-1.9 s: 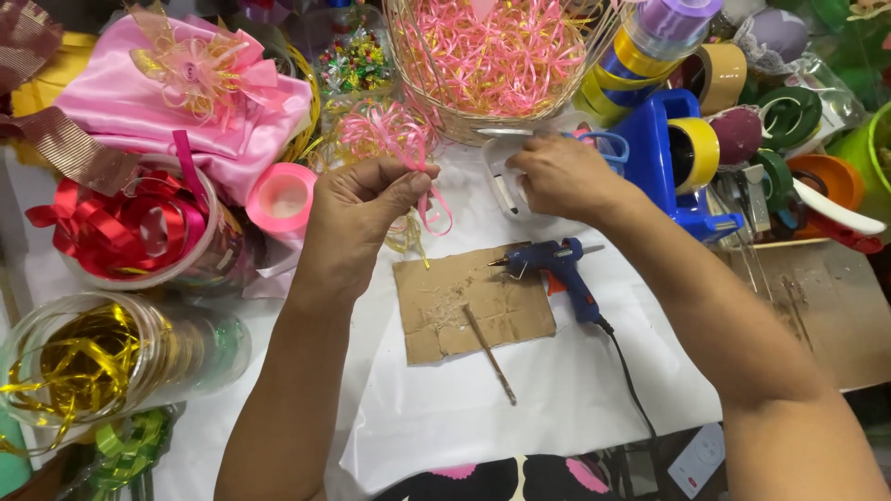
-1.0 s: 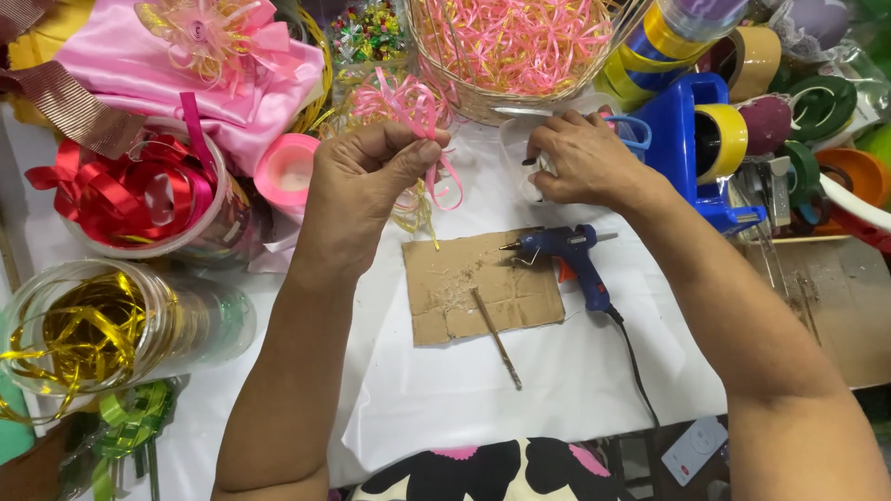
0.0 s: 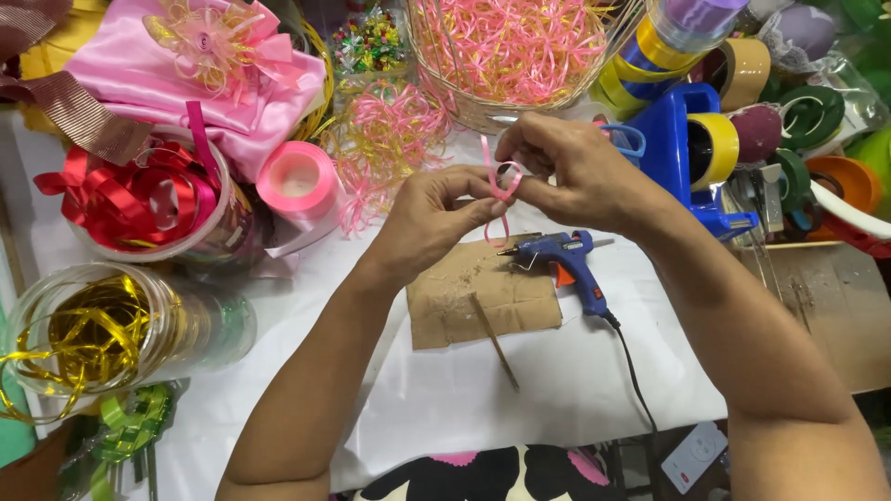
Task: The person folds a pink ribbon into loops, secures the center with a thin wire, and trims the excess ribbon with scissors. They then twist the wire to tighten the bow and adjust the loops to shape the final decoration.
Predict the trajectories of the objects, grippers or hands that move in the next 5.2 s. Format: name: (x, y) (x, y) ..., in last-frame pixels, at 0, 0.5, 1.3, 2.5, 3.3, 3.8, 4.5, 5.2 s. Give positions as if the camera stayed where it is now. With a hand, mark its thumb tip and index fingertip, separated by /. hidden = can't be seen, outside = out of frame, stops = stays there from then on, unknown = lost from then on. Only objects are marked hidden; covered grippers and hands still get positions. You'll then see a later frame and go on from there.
pink ribbon bow: (501, 192) (435, 151) (509, 196) (484, 85) (439, 182) (460, 162) (458, 166) (421, 146)
small white thread spool: (537, 149) (537, 144) (514, 155) (521, 189) stops
left hand: (512, 203)/(511, 193) (437, 145)/(441, 140) (510, 213)/(514, 205) (487, 71)/(490, 68) (447, 179)/(447, 176) (472, 175)/(478, 165) (461, 162)/(465, 153) (421, 138)/(423, 134)
right hand: (506, 182)/(499, 160) (543, 146)/(516, 122) (512, 163)/(488, 131) (526, 134)/(516, 141) (560, 66)/(551, 71) (515, 153)/(471, 131) (487, 165)/(473, 146) (517, 153)/(509, 165)

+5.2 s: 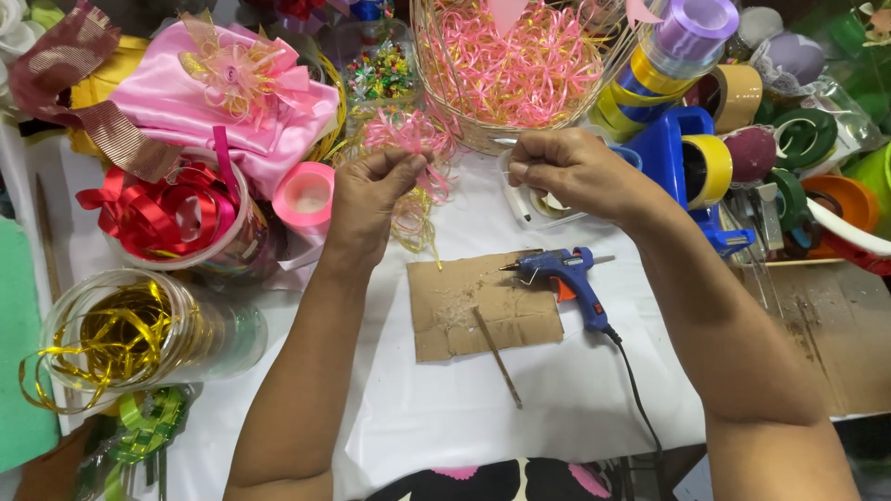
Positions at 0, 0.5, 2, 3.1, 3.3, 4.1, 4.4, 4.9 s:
pink ribbon bow: (426, 164) (482, 211) (470, 193) (475, 188) (460, 173) (460, 128) (498, 129) (509, 142)
left hand: (426, 157)/(428, 154) (493, 224)/(494, 217) (470, 203)/(470, 190) (481, 191)/(481, 186) (468, 174)/(465, 165) (472, 127)/(465, 121) (504, 123)/(501, 116) (507, 140)/(512, 136)
right hand: (515, 171)/(508, 181) (501, 182)/(490, 196) (518, 176)/(519, 187) (503, 187)/(502, 198) (506, 180)/(502, 193) (515, 133)/(508, 140) (523, 143)/(517, 151) (518, 167)/(513, 168)

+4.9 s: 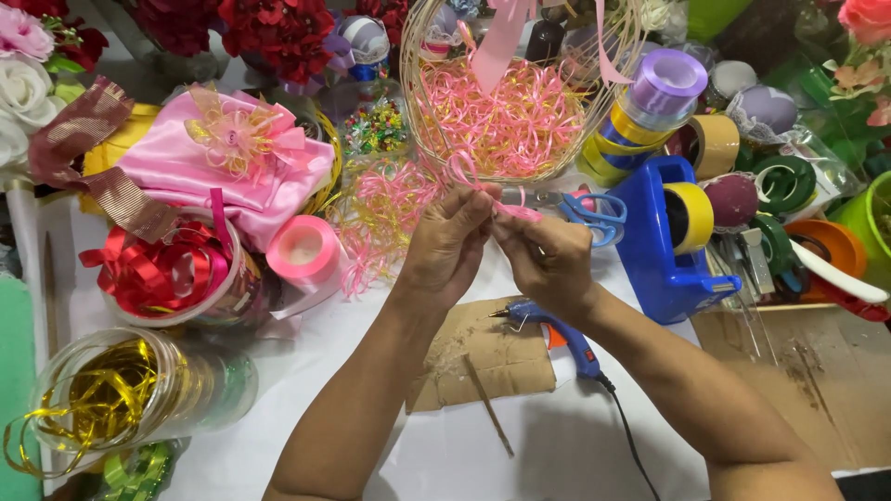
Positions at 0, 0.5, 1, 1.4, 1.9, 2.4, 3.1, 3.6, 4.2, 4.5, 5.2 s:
pink ribbon bow: (490, 199) (485, 213) (492, 204) (484, 196) (510, 264) (482, 209) (495, 228) (495, 238) (485, 255) (485, 256) (498, 240)
left hand: (489, 197)/(493, 192) (485, 210)/(499, 204) (504, 211)/(505, 205) (492, 202)/(490, 190) (514, 277)/(519, 268) (488, 218)/(488, 205) (497, 238)/(495, 191) (496, 248)/(486, 214) (497, 253)/(475, 234) (497, 250)/(491, 231) (500, 241)/(507, 227)
right hand: (499, 223)/(493, 224) (524, 191)/(514, 200) (531, 184)/(527, 193) (541, 187)/(541, 199) (512, 232)/(518, 235) (502, 212)/(497, 220) (508, 192)/(482, 173) (509, 219)/(495, 214) (484, 248)/(495, 237) (496, 235)/(510, 240) (518, 234)/(528, 240)

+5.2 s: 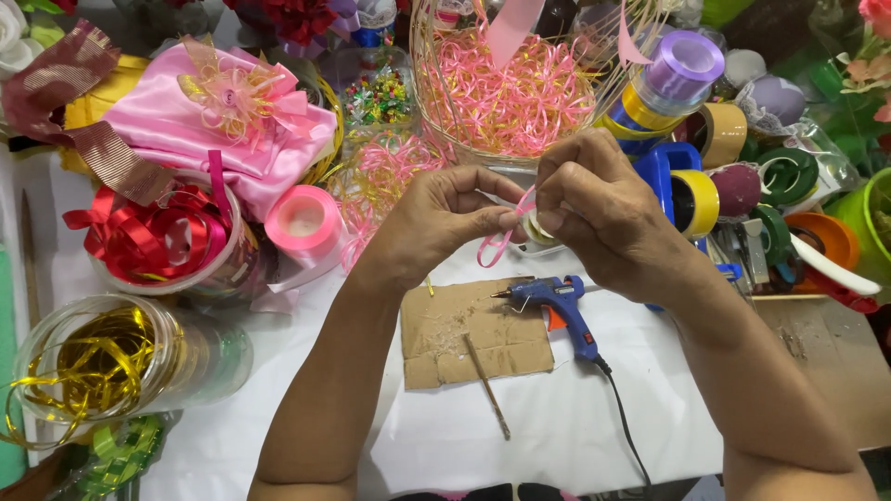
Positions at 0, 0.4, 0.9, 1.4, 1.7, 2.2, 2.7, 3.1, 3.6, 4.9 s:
pink ribbon bow: (515, 217) (516, 208) (519, 211) (518, 208) (529, 216) (524, 222) (529, 217) (538, 216) (536, 212) (522, 198)
left hand: (519, 218)/(525, 204) (514, 212)/(532, 181) (521, 221)/(532, 194) (526, 217)/(530, 201) (529, 224)/(540, 203) (526, 230)/(538, 212) (535, 224)/(543, 201) (545, 223)/(551, 185) (540, 219)/(545, 183) (525, 202)/(523, 189)
right hand: (542, 210)/(549, 217) (553, 206)/(558, 215) (553, 221)/(562, 225) (561, 212)/(564, 224) (577, 208)/(578, 212) (591, 199)/(590, 211) (590, 182)/(581, 162) (549, 216)/(528, 191) (543, 219)/(524, 213) (525, 212)/(508, 197)

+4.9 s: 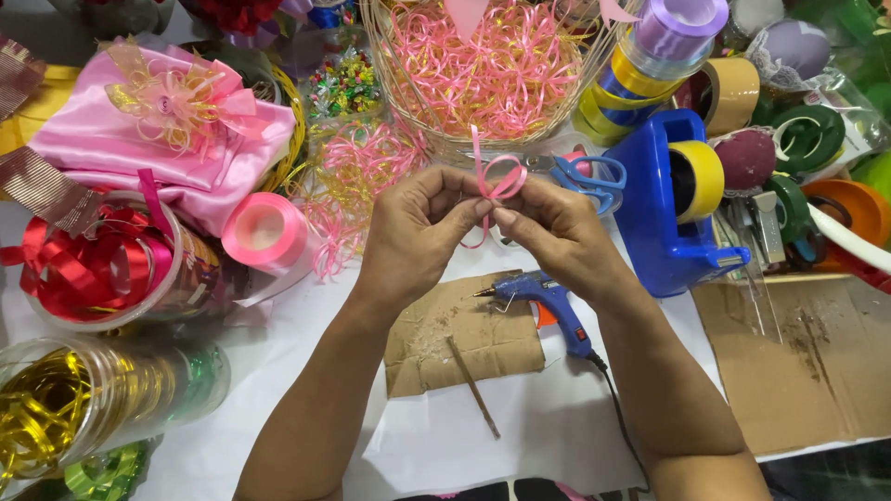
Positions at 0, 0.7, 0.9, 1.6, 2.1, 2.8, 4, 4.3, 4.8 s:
pink ribbon bow: (491, 196) (501, 193) (504, 192) (499, 198) (507, 200) (497, 190) (474, 180) (474, 181) (511, 205)
left hand: (493, 202)/(492, 186) (502, 200)/(501, 187) (499, 195)/(507, 185) (478, 191)/(484, 187) (459, 169)/(466, 160) (497, 193)/(492, 181) (467, 175)/(471, 177) (465, 178)/(470, 178) (506, 214)/(508, 209)
right hand: (495, 212)/(476, 196) (506, 196)/(504, 209) (505, 196)/(502, 204) (500, 199)/(491, 201) (515, 202)/(505, 204) (499, 199)/(486, 197) (503, 207)/(500, 234) (498, 215)/(491, 218) (509, 194)/(509, 195)

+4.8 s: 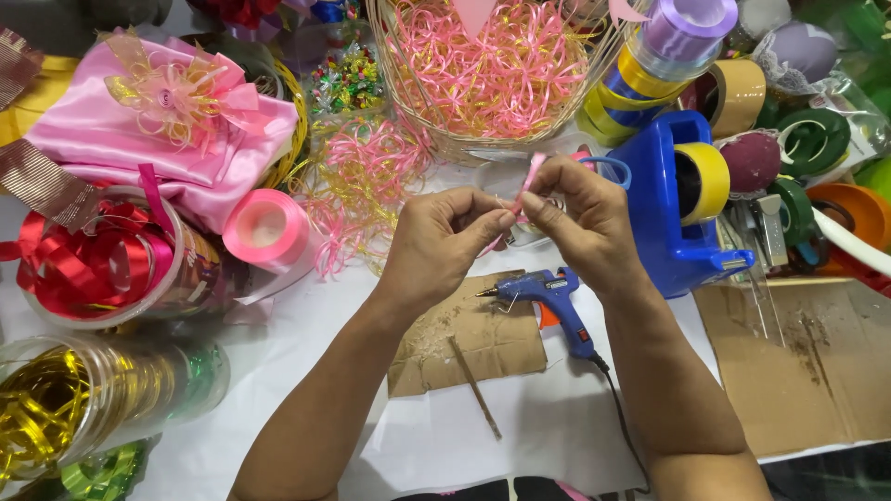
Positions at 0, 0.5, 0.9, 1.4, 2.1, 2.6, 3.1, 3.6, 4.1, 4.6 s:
pink ribbon bow: (518, 206) (498, 193) (496, 186) (488, 212) (509, 204) (499, 188) (546, 262) (499, 190) (546, 248) (498, 228)
left hand: (513, 215)/(514, 210) (490, 192)/(494, 186) (488, 185)/(491, 176) (475, 181)/(480, 175) (498, 207)/(503, 196) (475, 189)/(483, 181) (533, 259)/(539, 251) (479, 187)/(484, 184) (525, 246)/(526, 236) (492, 218)/(482, 226)
right hand: (516, 195)/(515, 195) (509, 218)/(477, 164) (497, 199)/(485, 211) (498, 221)/(488, 232) (507, 201)/(502, 219) (493, 227)/(494, 241) (547, 217)/(549, 235) (494, 224)/(493, 226) (523, 212)/(521, 231) (510, 235)/(509, 248)

